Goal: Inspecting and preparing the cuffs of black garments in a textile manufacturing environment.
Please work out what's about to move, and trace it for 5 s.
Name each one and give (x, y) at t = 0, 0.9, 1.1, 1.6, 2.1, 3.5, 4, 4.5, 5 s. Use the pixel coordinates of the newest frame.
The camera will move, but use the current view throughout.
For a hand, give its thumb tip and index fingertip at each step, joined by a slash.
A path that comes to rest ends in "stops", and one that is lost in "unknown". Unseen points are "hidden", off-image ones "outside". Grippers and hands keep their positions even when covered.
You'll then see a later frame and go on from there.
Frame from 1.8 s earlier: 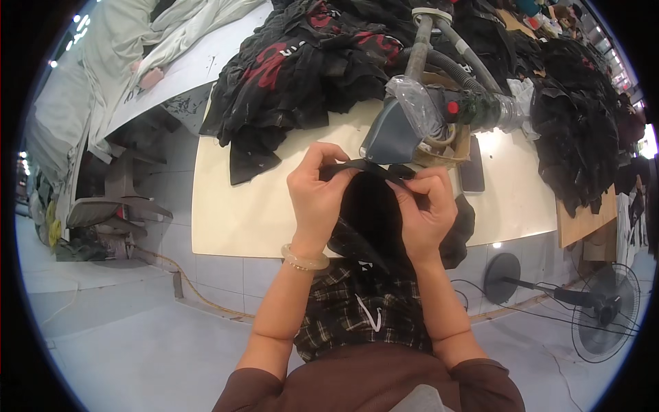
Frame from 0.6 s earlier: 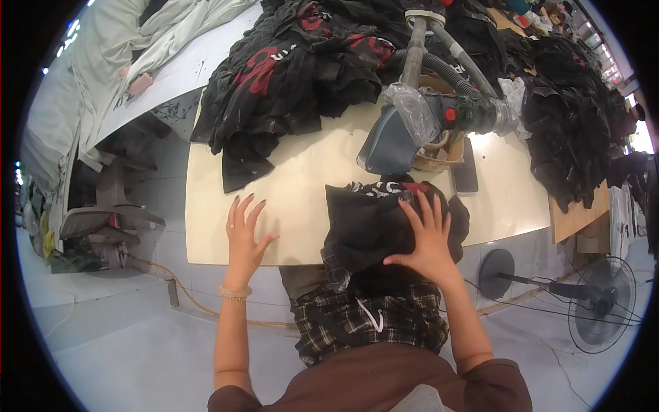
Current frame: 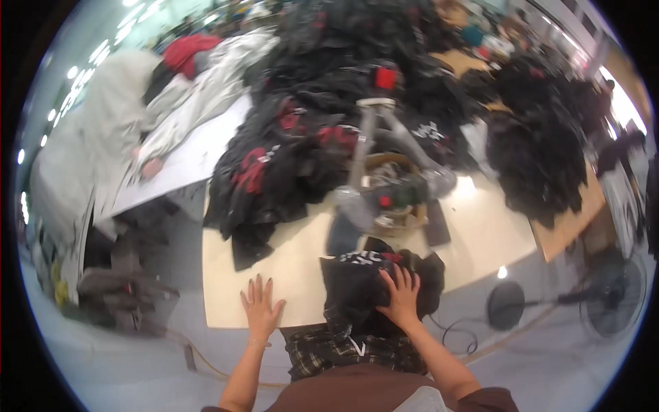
black garment with red and white print: (376, 286) (561, 100) (530, 108) hidden hidden hidden hidden hidden hidden
black garment with red and white print: (257, 175) (257, 175) (257, 175) (249, 192) (230, 362) (307, 290) (317, 290) (316, 289) (312, 294)
left hand: (279, 303)/(264, 283) (259, 298)/(248, 282) (250, 260)/(231, 244) (233, 203)/(233, 203) (195, 349)/(204, 336) (354, 331)/(349, 321) (354, 303)/(350, 303) (352, 299)/(354, 296) (311, 279)/(314, 278)
right hand: (373, 308)/(376, 270) (572, 160)/(579, 150) (467, 232)/(469, 224) (365, 309)/(362, 307) (296, 320)/(282, 310) (385, 284)/(386, 286) (370, 304)/(366, 294) (370, 307)/(376, 304) (353, 281)/(346, 276)

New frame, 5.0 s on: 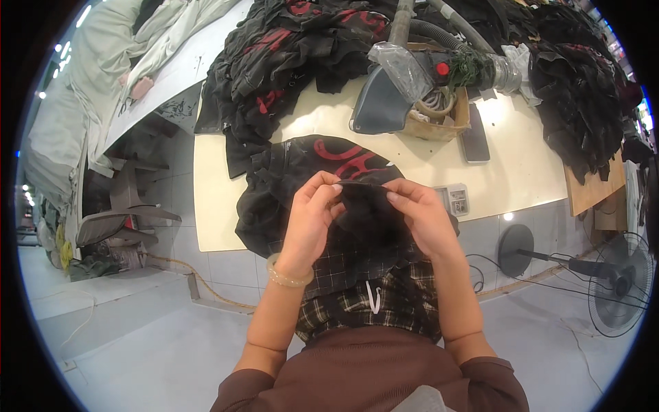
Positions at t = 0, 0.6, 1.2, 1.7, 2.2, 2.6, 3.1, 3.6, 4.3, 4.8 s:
left hand: (335, 186)/(338, 186) (355, 171)/(360, 156) (333, 146)/(332, 138) (355, 156)/(349, 148) (346, 153)/(344, 144) (348, 154)/(351, 144) unknown
right hand: (389, 195)/(380, 188) (402, 161)/(386, 160) (372, 168)/(374, 157) (371, 156)/(377, 152) (368, 153)/(366, 147) (385, 153)/(370, 150) (379, 150)/(372, 144) (387, 151)/(378, 144) (389, 154)/(373, 148) (385, 156)/(378, 148)

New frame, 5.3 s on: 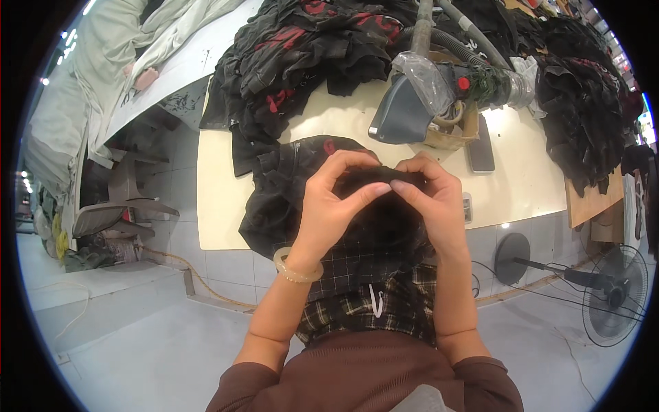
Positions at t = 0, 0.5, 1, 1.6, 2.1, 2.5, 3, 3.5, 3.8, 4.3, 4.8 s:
left hand: (383, 186)/(373, 169) (375, 181)/(372, 170) (367, 155)/(358, 151) (374, 151)/(364, 147) (374, 203)/(360, 178) (367, 176)/(352, 170) (366, 179)/(358, 168) (357, 187)/(360, 176) (363, 192)/(368, 181) (358, 174)/(363, 162) (362, 156)/(360, 151)
right hand: (396, 182)/(396, 173) (392, 178)/(398, 174) (385, 154)/(399, 171) (391, 154)/(404, 173) (400, 193)/(413, 171) (399, 181)/(407, 176) (397, 189)/(404, 170) (392, 195)/(398, 186) (391, 190)/(395, 193) (386, 185)/(392, 175) (395, 172)/(399, 163)

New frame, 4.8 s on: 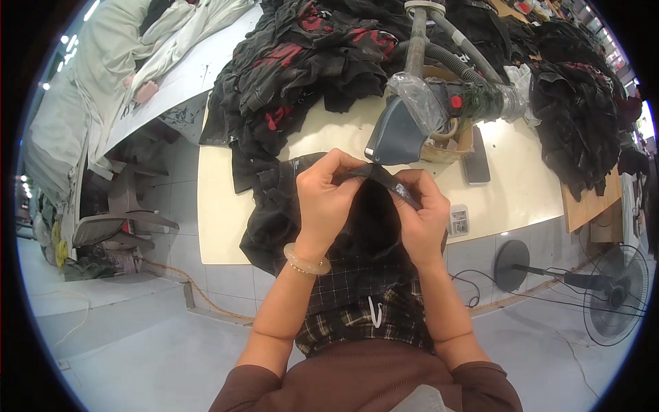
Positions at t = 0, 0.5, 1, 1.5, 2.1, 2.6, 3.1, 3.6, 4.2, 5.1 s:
left hand: (359, 174)/(358, 169) (362, 170)/(360, 170) (367, 169)/(362, 171) (361, 178)/(358, 173) (343, 243)/(340, 233) (296, 193)/(279, 197) (302, 200)/(293, 201) (317, 209)/(316, 174) (363, 222)/(352, 173) (370, 185)/(368, 173)
right hand: (392, 189)/(395, 180) (385, 193)/(390, 185) (385, 191)/(391, 187) (398, 193)/(400, 184) (472, 194)/(472, 194) (468, 190)/(461, 184) (476, 189)/(470, 181) (469, 199)/(472, 193) (373, 212)/(377, 207) (378, 194)/(382, 185)

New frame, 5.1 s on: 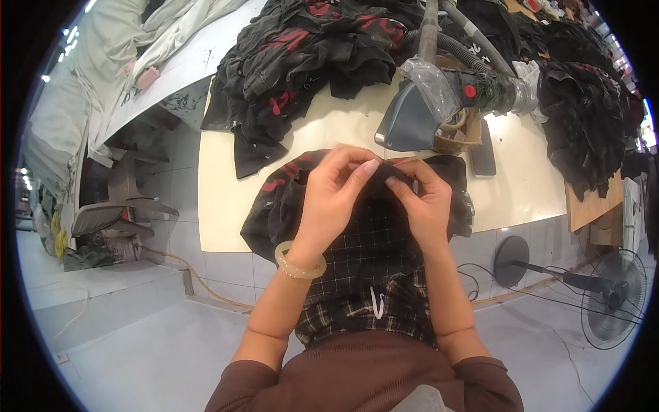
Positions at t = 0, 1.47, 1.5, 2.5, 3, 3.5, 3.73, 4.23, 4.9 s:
black garment with red and white print: (366, 216) (370, 221) (370, 221) (355, 213) (360, 229) stops
left hand: (378, 172)/(376, 160) (381, 160)/(376, 152) (380, 160)/(375, 152) (382, 208)/(381, 180) (349, 200)/(357, 194) (363, 182)/(371, 185) (381, 205)/(377, 177) (372, 168)/(370, 157) (372, 158)/(364, 157)
right hand: (385, 182)/(390, 173) (395, 168)/(399, 170) (394, 168)/(398, 170) (393, 218)/(410, 208) (412, 213)/(409, 202) (416, 184)/(396, 184) (415, 173)/(395, 170) (410, 177)/(396, 162) (418, 185)/(402, 170)

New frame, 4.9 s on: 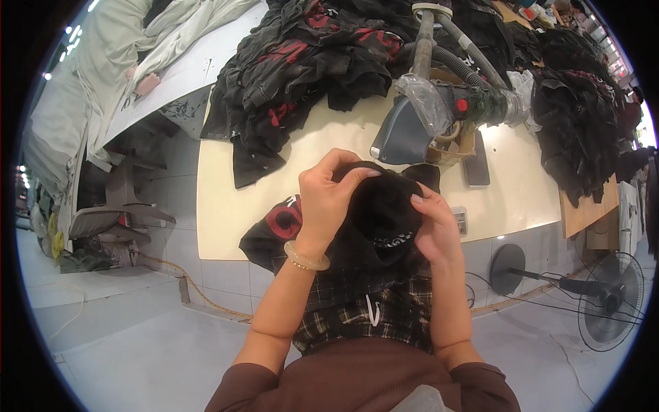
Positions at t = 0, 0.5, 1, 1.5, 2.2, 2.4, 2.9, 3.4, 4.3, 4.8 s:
left hand: (367, 170)/(360, 169) (376, 167)/(360, 170) (380, 201)/(364, 188) (377, 200)/(364, 180) (380, 204)/(371, 188) (373, 193)/(366, 181) (373, 190)/(365, 179) (376, 196)/(368, 188) (372, 172)/(366, 167) (373, 171)/(364, 167)

